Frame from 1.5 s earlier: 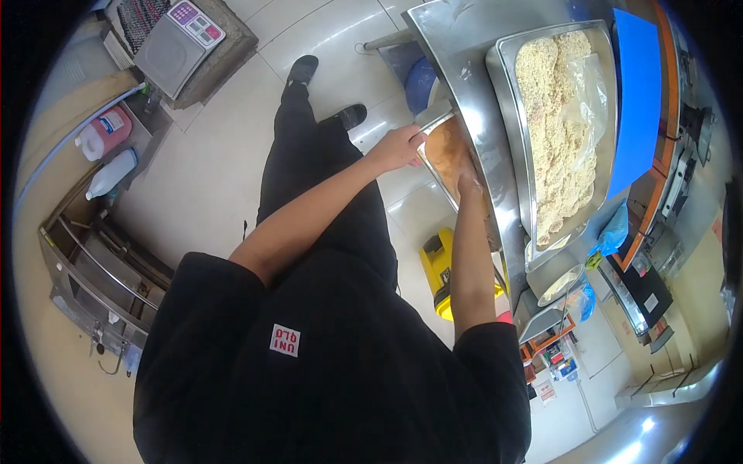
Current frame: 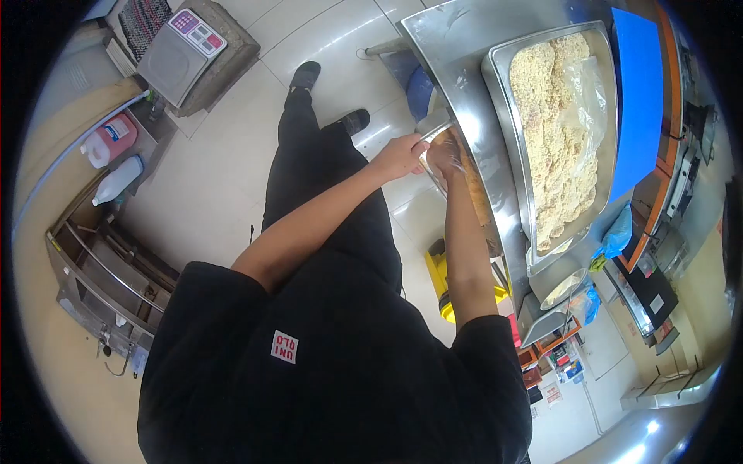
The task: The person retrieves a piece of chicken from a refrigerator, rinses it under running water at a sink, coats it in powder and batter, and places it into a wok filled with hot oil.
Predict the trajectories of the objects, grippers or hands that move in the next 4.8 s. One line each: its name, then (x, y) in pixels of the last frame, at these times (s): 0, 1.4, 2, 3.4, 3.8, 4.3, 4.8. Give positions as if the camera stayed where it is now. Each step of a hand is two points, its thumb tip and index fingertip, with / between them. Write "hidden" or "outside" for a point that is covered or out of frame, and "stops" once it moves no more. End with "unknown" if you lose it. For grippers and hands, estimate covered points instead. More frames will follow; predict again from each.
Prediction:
breaded chicken pieces: hidden hidden hidden (480, 216) (473, 206) (474, 208) (467, 194)
right hand: (427, 139)/(441, 129) (434, 136)/(449, 127) (451, 139)/(461, 127) (476, 225)/(478, 230) (473, 218)/(476, 223) (466, 219)/(478, 217) (461, 205)/(477, 199)

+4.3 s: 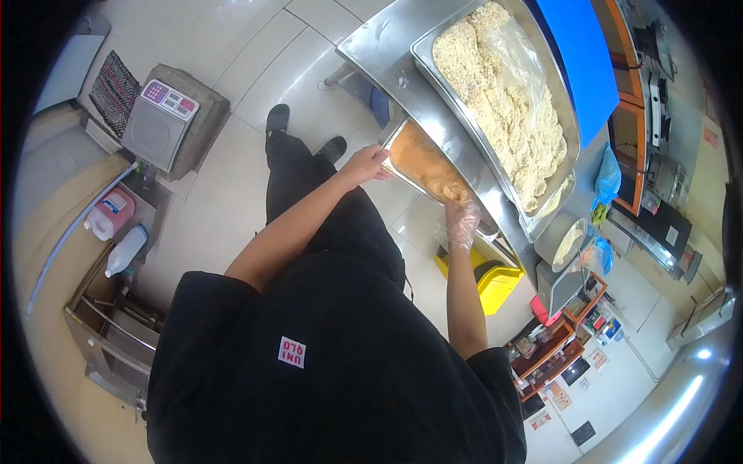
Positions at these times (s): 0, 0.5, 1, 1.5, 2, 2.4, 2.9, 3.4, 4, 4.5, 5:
breaded chicken pieces: (453, 190) (441, 178) (436, 168) (445, 175) (447, 195) (512, 108) hidden hidden hidden hidden hidden
left hand: (388, 151)/(388, 159) (389, 152)/(387, 158) (384, 156)/(379, 163) (388, 152)/(387, 155) (203, 188)/(203, 182) (138, 192)/(143, 192) outside unknown
right hand: (449, 202)/(460, 198) (439, 190)/(452, 181) (429, 173)/(439, 176) (437, 179)/(448, 183) (455, 208)/(449, 205) (546, 128)/(522, 109) unknown

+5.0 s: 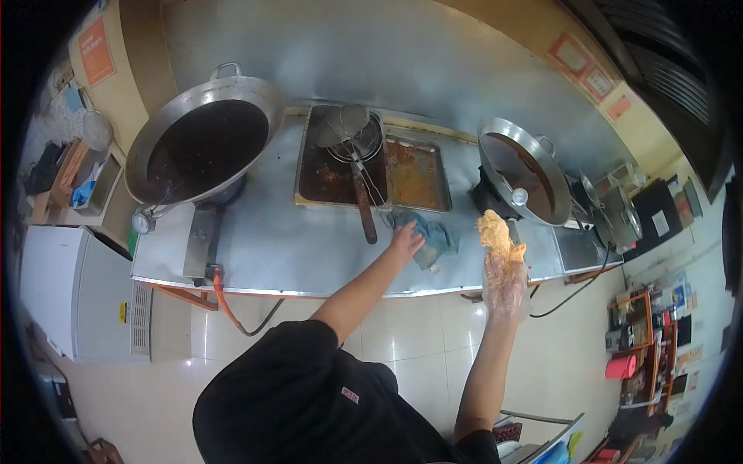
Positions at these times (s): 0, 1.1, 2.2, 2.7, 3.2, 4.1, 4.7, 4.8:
breaded chicken pieces: (498, 237) (484, 205) (460, 180) (467, 151) (415, 75) (371, 77) (382, 81) (391, 83)
wire spider strainer with wooden handle: (355, 160) (355, 160) (370, 151) (390, 123) (352, 103) (348, 115) (366, 143) (370, 150)
left hand: (414, 222)/(412, 225) (333, 211)/(326, 204) (380, 180)/(386, 187) (388, 157)/(395, 165) (348, 155)/(353, 167) (334, 170)/(341, 181) (353, 200)/(358, 210) (361, 205)/(368, 215)
right hand: (515, 254)/(510, 243) (504, 211)/(494, 204) (483, 188)/(472, 182) (490, 166)/(482, 158) (436, 75)/(430, 74) (384, 70)/(385, 70) (399, 74)/(395, 74) (407, 78)/(403, 79)

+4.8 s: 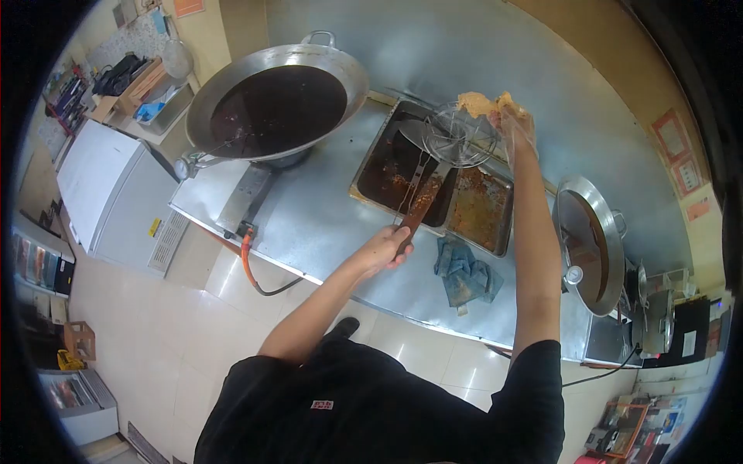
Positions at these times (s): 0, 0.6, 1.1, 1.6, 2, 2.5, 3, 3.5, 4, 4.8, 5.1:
breaded chicken pieces: (484, 106) (517, 126) (533, 154) (535, 159) (538, 162) (535, 162) (551, 158) (549, 150) (536, 146) stops
wire spider strainer with wooden handle: (442, 168) (478, 188) (475, 215) stops
fine mesh skimmer with wire handle: (421, 151) (421, 151) (421, 151) (429, 162) (441, 136) (464, 129) (450, 99) (226, 75) (230, 118) (285, 114) (295, 107)
left hand: (408, 229)/(411, 242) (450, 247)/(447, 257) (451, 262)/(450, 270) (417, 233)/(399, 227) (413, 169)/(409, 156) (386, 166)/(387, 158) (349, 145)/(361, 150) (168, 155)/(171, 141) (179, 175)/(192, 152) (212, 159)/(226, 148) (229, 148)/(242, 139)
right hand: (503, 106)/(499, 105) (538, 129)/(532, 125) (552, 157)/(549, 154) (553, 162)/(549, 161) (556, 165)/(551, 163) (555, 164)/(549, 161) (569, 162)/(561, 159) (572, 158)/(563, 152) (560, 155)/(551, 148) stops

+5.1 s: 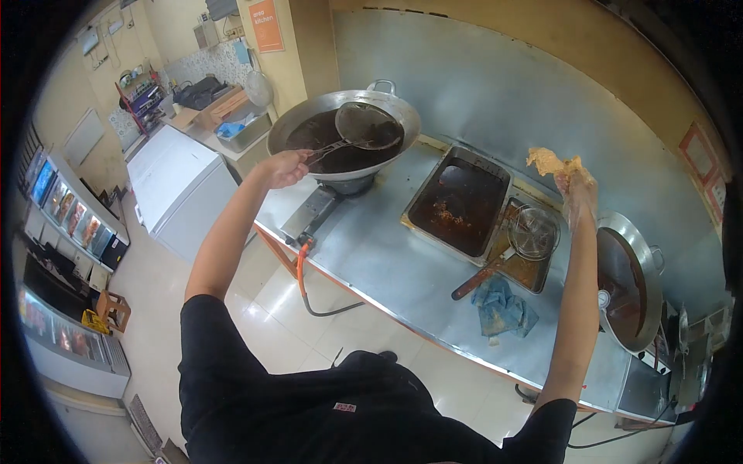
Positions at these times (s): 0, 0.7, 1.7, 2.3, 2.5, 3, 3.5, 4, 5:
breaded chicken pieces: (551, 164) (562, 173) (543, 173) (554, 180) (554, 183) (548, 185) (542, 184) (563, 195) (548, 195)
fine mesh skimmer with wire handle: (356, 132) (358, 101) (373, 111) (373, 85) (372, 86) (368, 91) (352, 101) (459, 140) (458, 196)
left hand: (304, 156)/(314, 153) (317, 147)/(324, 139) (346, 161)/(351, 153) (367, 136)/(366, 127) (367, 144)/(366, 135) (357, 153)/(357, 143) (324, 171)/(328, 159) (404, 187)/(410, 168) (468, 287)/(461, 277)
right hand: (574, 169)/(567, 164) (582, 178)/(578, 174) (566, 176)/(558, 173) (573, 186)/(567, 182) (574, 188)/(569, 184) (569, 189)/(563, 185) (563, 185)/(557, 180) (583, 200)/(578, 196) (566, 198)/(561, 195)

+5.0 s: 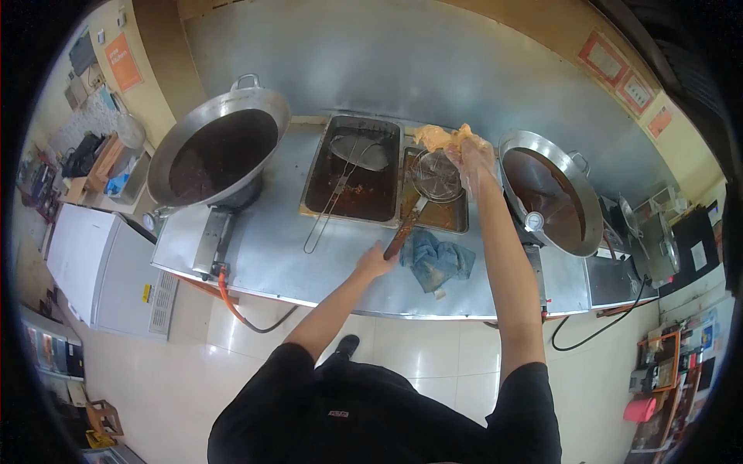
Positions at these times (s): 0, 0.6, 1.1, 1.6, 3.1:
breaded chicken pieces: (442, 139) (458, 96) (335, 81) (288, 18) (75, 327)
wire spider strainer with wooden handle: (421, 203) (402, 152) (222, 142) (160, 170) (82, 255)
left hand: (391, 255)/(380, 246) (376, 201)/(371, 221) (211, 217)/(217, 244) (141, 216)/(148, 234) (105, 379)/(105, 363)
right hand: (463, 137)/(457, 135) (476, 91)/(471, 89) (329, 59)/(346, 60) (275, 26)/(301, 22) (75, 337)/(70, 318)

